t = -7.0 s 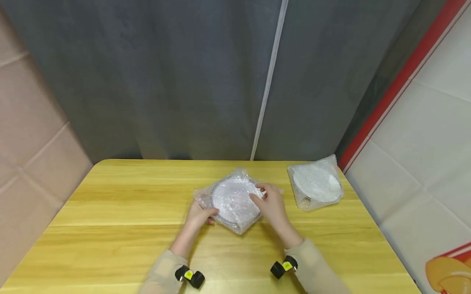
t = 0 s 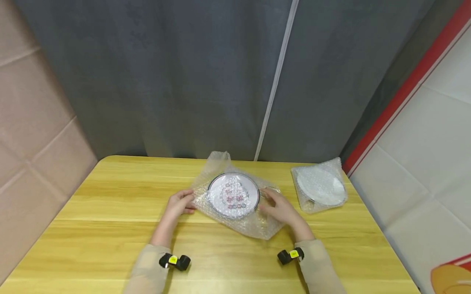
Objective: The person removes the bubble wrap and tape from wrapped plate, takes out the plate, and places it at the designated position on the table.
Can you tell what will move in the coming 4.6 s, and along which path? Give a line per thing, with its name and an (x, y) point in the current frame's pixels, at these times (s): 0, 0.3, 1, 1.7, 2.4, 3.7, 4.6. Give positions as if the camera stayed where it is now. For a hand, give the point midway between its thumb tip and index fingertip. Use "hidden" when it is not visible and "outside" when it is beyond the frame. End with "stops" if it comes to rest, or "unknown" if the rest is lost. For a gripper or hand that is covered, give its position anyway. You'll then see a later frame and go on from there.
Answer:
left hand: (192, 194) (192, 193) (191, 195) (189, 197) (190, 201) (193, 204) (196, 208)
right hand: (260, 198) (264, 191) (268, 190) (267, 205) (271, 206) (275, 210) (276, 210)

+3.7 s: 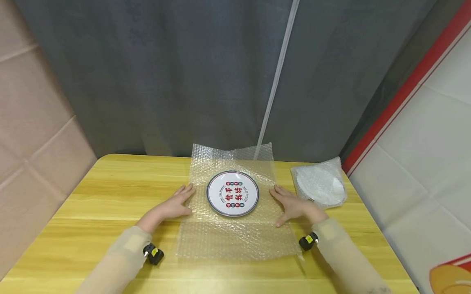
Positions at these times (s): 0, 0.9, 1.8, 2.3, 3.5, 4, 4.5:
white plate with red characters: (233, 194) (233, 194) (233, 194) (232, 194) (230, 193) (227, 191) (220, 187)
left hand: (191, 201) (195, 206) (211, 199) (211, 196) (207, 195) (204, 195) (196, 192)

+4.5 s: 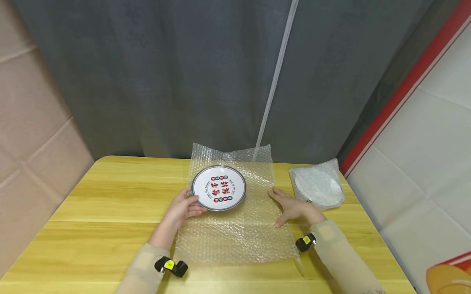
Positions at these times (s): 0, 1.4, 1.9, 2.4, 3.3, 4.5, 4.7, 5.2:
white plate with red characters: (219, 188) (194, 177) (183, 174) (171, 172) (157, 174) (153, 179) stops
left hand: (195, 193) (168, 186) (157, 184) (146, 184) (133, 186) (130, 193) stops

